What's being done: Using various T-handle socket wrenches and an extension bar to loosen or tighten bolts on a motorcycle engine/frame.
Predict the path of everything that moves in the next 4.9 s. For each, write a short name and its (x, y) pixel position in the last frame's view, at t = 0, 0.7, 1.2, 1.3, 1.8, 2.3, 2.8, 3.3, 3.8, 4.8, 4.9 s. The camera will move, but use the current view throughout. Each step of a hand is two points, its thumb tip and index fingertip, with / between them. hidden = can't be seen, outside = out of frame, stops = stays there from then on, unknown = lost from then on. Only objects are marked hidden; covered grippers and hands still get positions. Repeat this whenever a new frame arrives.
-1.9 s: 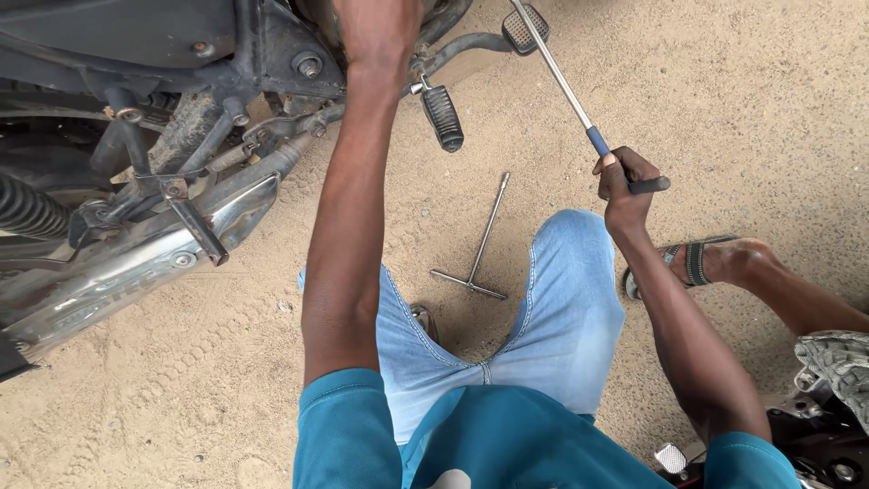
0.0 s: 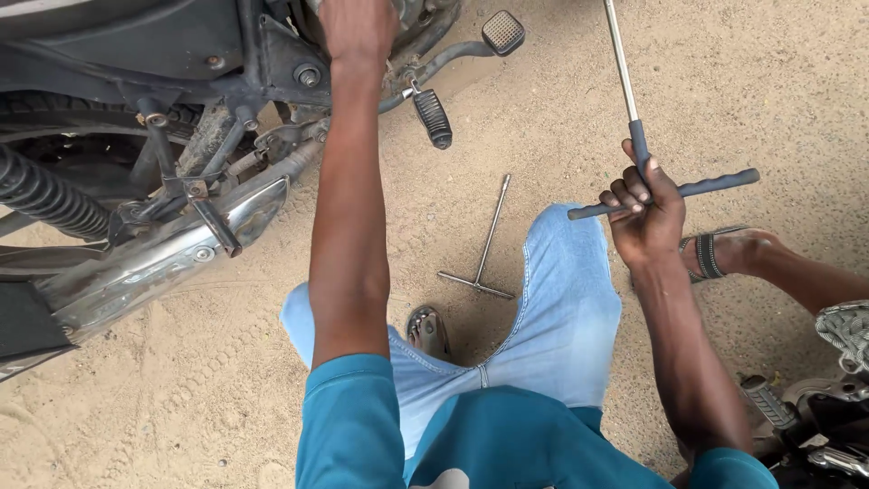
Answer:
long T-handle socket wrench with blue grip: (631, 109) (655, 123) (587, 121) (571, 104) (553, 77) (543, 70) (536, 75) (569, 83) (572, 75) (536, 123) (536, 125)
right hand: (653, 158)/(625, 149) (673, 177)/(651, 162) (633, 174)/(622, 157) (616, 156)/(611, 137) (590, 117)/(590, 90) (574, 121)/(568, 105) (565, 129)/(558, 111) (578, 121)/(573, 99) (597, 118)/(590, 102) (575, 169)/(573, 150) (574, 173)/(574, 154)

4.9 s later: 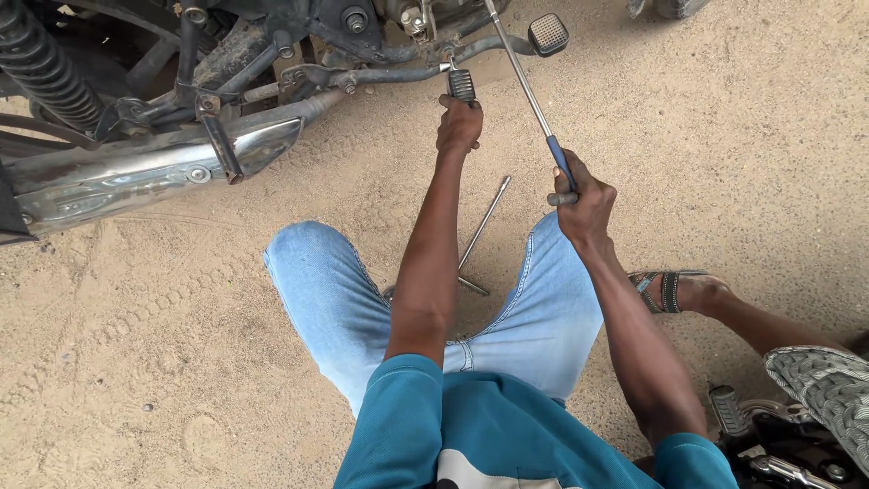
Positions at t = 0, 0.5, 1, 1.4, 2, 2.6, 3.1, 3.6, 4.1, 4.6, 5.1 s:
long T-handle socket wrench with blue grip: (536, 109) (541, 115) (534, 121) (541, 116) (548, 116) (491, 147) (423, 124) (410, 121) (409, 124) (416, 121) (409, 131)
left hand: (476, 104)/(453, 106) (473, 104)/(450, 106) (472, 107)/(447, 108) (471, 109)/(448, 107) (484, 104)/(459, 104) (482, 104)/(464, 105) (383, 49)/(392, 41) (377, 39)/(386, 27) (368, 27)/(371, 12) (371, 31)/(382, 14) (372, 31)/(380, 21)
right hand: (558, 166)/(563, 147) (557, 171)/(564, 152) (552, 177)/(563, 155) (562, 168)/(567, 153) (566, 171)/(565, 157) (529, 207)/(530, 194) (443, 184)/(451, 164) (427, 186)/(438, 169) (424, 176)/(420, 171) (440, 182)/(435, 200) (430, 186)/(428, 205)

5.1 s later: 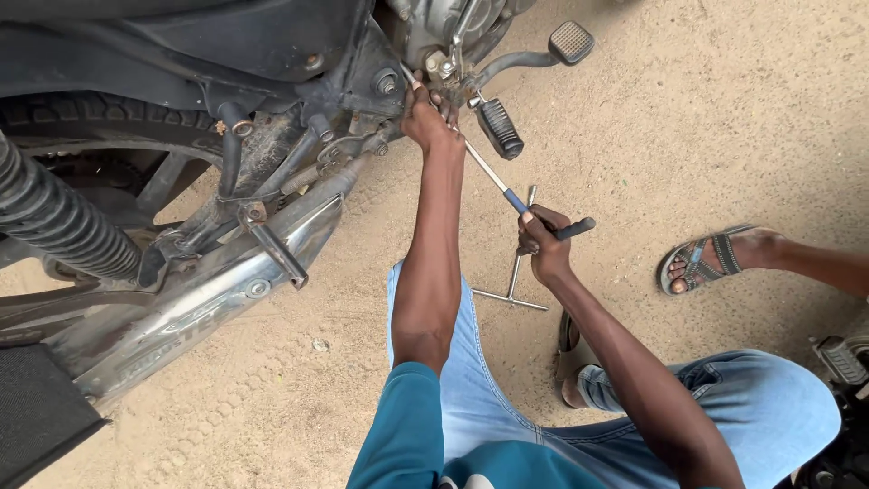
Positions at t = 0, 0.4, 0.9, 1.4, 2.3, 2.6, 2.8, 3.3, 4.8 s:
long T-handle socket wrench with blue grip: (483, 166) (492, 166) (496, 166) (494, 167) (498, 86) (491, 74) (489, 68) (484, 78) (506, 69)
left hand: (419, 81)/(423, 69) (434, 85)/(439, 71) (434, 83)/(437, 69) (432, 85)/(436, 76) outside outside outside outside unknown
right hand: (525, 214)/(525, 232) (530, 217)/(526, 234) (544, 215)/(540, 237) (543, 220)/(545, 245) (535, 161)/(550, 179) (528, 145)/(544, 156) (525, 140)/(544, 149) (528, 152)/(545, 156) (525, 135)/(542, 135)

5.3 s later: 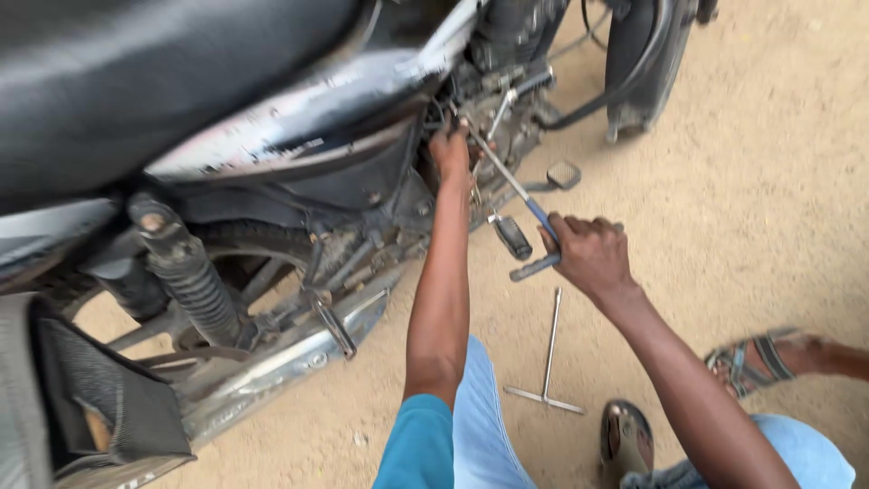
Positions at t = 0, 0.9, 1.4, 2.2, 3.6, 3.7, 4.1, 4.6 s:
long T-handle socket wrench with blue grip: (511, 178) (511, 186) (517, 185) (519, 183) (548, 199) stops
left hand: (464, 122)/(451, 109) (469, 131)/(458, 130) (471, 131)/(456, 125) (472, 132)/(462, 117) (505, 53)/outside outside (498, 232)/(506, 193) (497, 353)/(519, 334)
right hand: (545, 230)/(557, 226) (547, 234)/(543, 209) (552, 229)/(548, 211) (560, 236)/(556, 206) (586, 238)/(579, 217) (586, 240)/(580, 220) (584, 246)/(577, 224) (579, 245)/(575, 222)

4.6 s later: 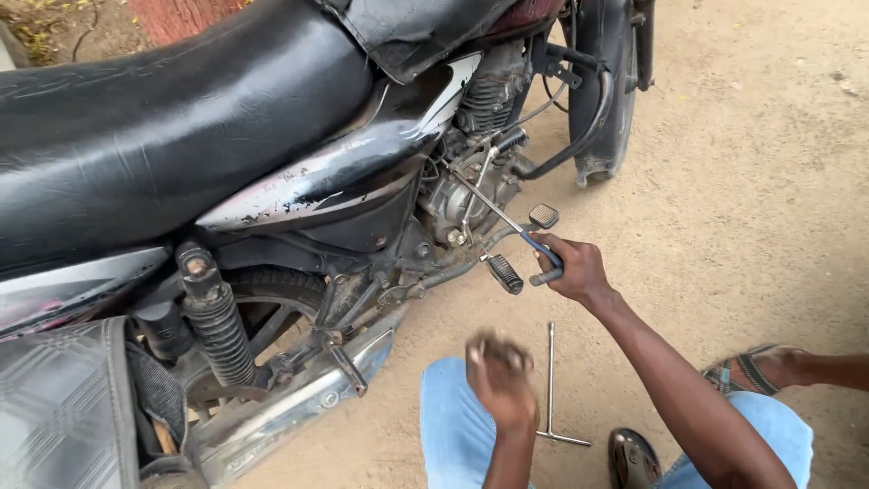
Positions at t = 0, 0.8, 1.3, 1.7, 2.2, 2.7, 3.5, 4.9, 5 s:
left hand: (473, 357)/(491, 338) (446, 363)/(466, 350) outside (465, 201)/(465, 187) (449, 189)/(434, 181) (455, 181)/(442, 172) (454, 174)/(440, 156) stops

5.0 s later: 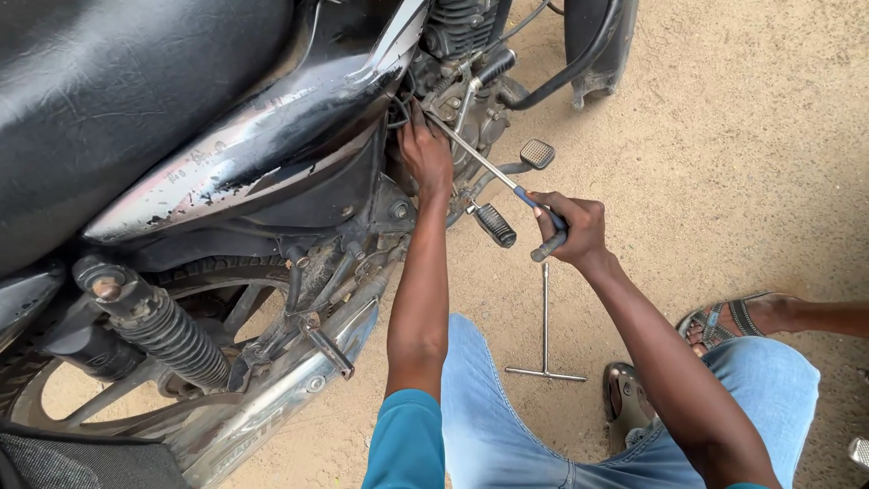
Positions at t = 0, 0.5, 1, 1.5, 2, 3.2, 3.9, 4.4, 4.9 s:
long T-handle socket wrench with blue grip: (494, 170) (495, 177) (494, 175) (493, 176) (672, 237) (788, 186) outside hidden (718, 212)
small steel T-handle socket wrench: (546, 325) (546, 325) (546, 325) (546, 325) (546, 325) (584, 321) hidden hidden (576, 297)
left hand: (431, 126)/(414, 103) (428, 124)/(411, 103) (427, 127)/(408, 105) (436, 128)/(419, 101) (555, 264)/(550, 242) (597, 288)/(590, 286) unknown
right hand: (537, 206)/(532, 195) (540, 215)/(536, 203) (539, 211)/(533, 199) (539, 224)/(527, 219) (767, 248)/(752, 244) (857, 237)/(826, 235) outside outside (769, 291)/(761, 278)

